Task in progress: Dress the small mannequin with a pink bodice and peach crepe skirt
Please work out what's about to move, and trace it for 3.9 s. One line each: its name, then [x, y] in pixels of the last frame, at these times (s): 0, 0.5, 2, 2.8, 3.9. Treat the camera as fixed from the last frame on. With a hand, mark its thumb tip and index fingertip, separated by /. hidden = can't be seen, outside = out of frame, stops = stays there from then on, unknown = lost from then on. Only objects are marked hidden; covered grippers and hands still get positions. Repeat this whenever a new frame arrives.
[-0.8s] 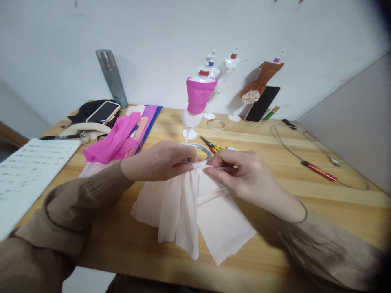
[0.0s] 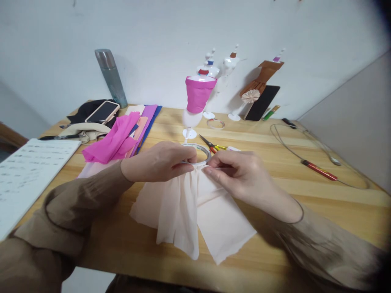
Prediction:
white tape roll: [199, 154] [197, 155] [195, 150] [196, 150] [192, 145]
left hand: [191, 165]/[188, 167] [190, 165]/[187, 166] [195, 169]/[198, 169] [194, 162]/[188, 170] [186, 159]/[176, 167]
right hand: [207, 167]/[213, 175] [208, 168]/[213, 176] [206, 167]/[204, 168] [200, 162]/[196, 154] [205, 166]/[203, 174]

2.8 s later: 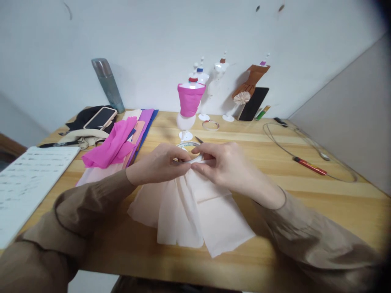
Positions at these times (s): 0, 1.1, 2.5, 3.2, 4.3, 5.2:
white tape roll: [190, 151] [186, 147] [186, 146] [188, 147] [185, 150] [175, 136]
pleated peach crepe skirt: [169, 207] [165, 200] [166, 201] [168, 201] [166, 204] [158, 199]
peach crepe paper sheet: [220, 213] [214, 212] [213, 209] [215, 208] [217, 209] [204, 186]
left hand: [189, 163]/[184, 171] [181, 160]/[172, 168] [183, 157]/[174, 167] [186, 160]/[176, 170] [190, 164]/[180, 173] [171, 143]/[161, 155]
right hand: [195, 163]/[191, 156] [198, 166]/[197, 174] [198, 162]/[203, 167] [200, 161]/[204, 163] [196, 162]/[211, 165] [216, 160]/[197, 134]

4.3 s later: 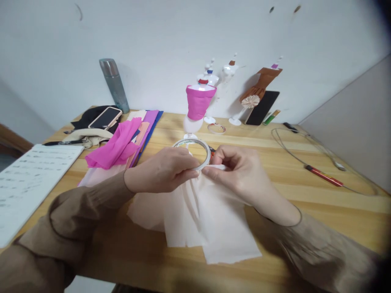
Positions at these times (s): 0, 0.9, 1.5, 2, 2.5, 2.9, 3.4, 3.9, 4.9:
white tape roll: [192, 154] [183, 139] [154, 114] [150, 115] [148, 115] [153, 121] [182, 146] [192, 152] [200, 155]
pleated peach crepe skirt: [171, 212] [162, 206] [147, 176] [142, 172] [138, 170] [135, 173] [154, 208] [167, 211] [171, 212]
peach crepe paper sheet: [226, 221] [213, 195] [204, 179] [191, 158] [188, 160] [182, 186] [217, 233] [228, 239] [227, 240]
left hand: [197, 170]/[186, 178] [178, 147]/[167, 158] [150, 123]/[141, 135] [147, 122]/[135, 133] [145, 123]/[130, 132] [150, 129]/[143, 140] [181, 159]/[169, 167] [196, 167]/[180, 174] [209, 180]/[191, 176]
right hand: [203, 167]/[220, 171] [227, 168]/[205, 137] [217, 191]/[200, 181] [205, 193]/[199, 183] [195, 191]/[195, 185] [202, 223]/[189, 213] [217, 160]/[219, 153] [212, 174]/[213, 180] [207, 173]/[222, 182]

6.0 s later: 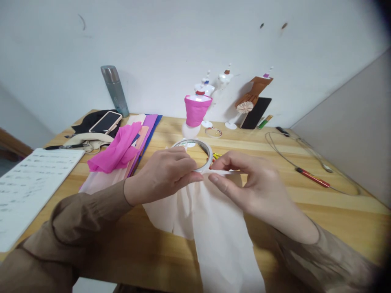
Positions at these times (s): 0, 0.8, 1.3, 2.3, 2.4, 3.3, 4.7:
peach crepe paper sheet: [224, 236] [223, 236] [225, 235] [233, 233] [233, 232] [229, 230] [232, 228]

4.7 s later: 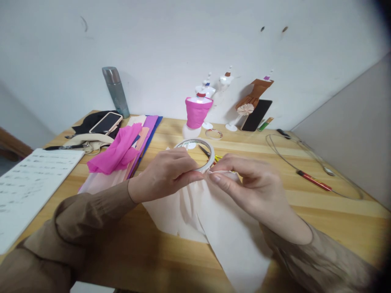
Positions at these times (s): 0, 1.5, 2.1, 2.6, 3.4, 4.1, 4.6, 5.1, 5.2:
left hand: [204, 175]/[187, 180] [200, 171]/[188, 174] [202, 172]/[189, 175] [203, 173]/[190, 176] [204, 175]/[191, 179] [206, 182]/[193, 185] [202, 172]/[189, 176] stops
right hand: [212, 175]/[212, 179] [213, 167]/[219, 172] [213, 171]/[214, 175] [213, 174]/[212, 176] [213, 173]/[216, 177] [208, 172]/[224, 176] [216, 167]/[220, 169] [213, 169]/[218, 177] [212, 168]/[217, 176]

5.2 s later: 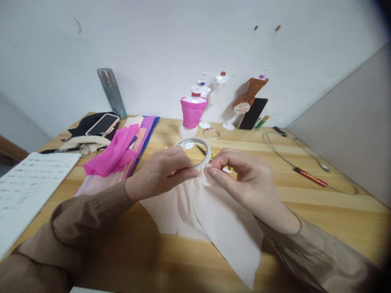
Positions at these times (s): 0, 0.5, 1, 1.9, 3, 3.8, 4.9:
white tape roll: [193, 154] [193, 157] [190, 153] [137, 114] [134, 116] [144, 128] [144, 137]
pleated peach crepe skirt: [173, 209] [174, 207] [173, 214] [145, 168] [140, 166] [134, 175] [126, 190]
peach crepe paper sheet: [231, 225] [233, 222] [225, 221] [195, 181] [180, 171] [178, 186] [171, 207]
left hand: [199, 172]/[187, 176] [200, 182]/[188, 184] [192, 170]/[180, 175] [136, 122]/[130, 132] [133, 121]/[128, 132] [140, 134]/[135, 142] [138, 144]/[131, 149]
right hand: [209, 168]/[213, 176] [202, 175]/[220, 175] [217, 174]/[201, 165] [206, 200]/[200, 193] [192, 199]/[187, 193] [203, 178]/[188, 181] [225, 157]/[223, 153]

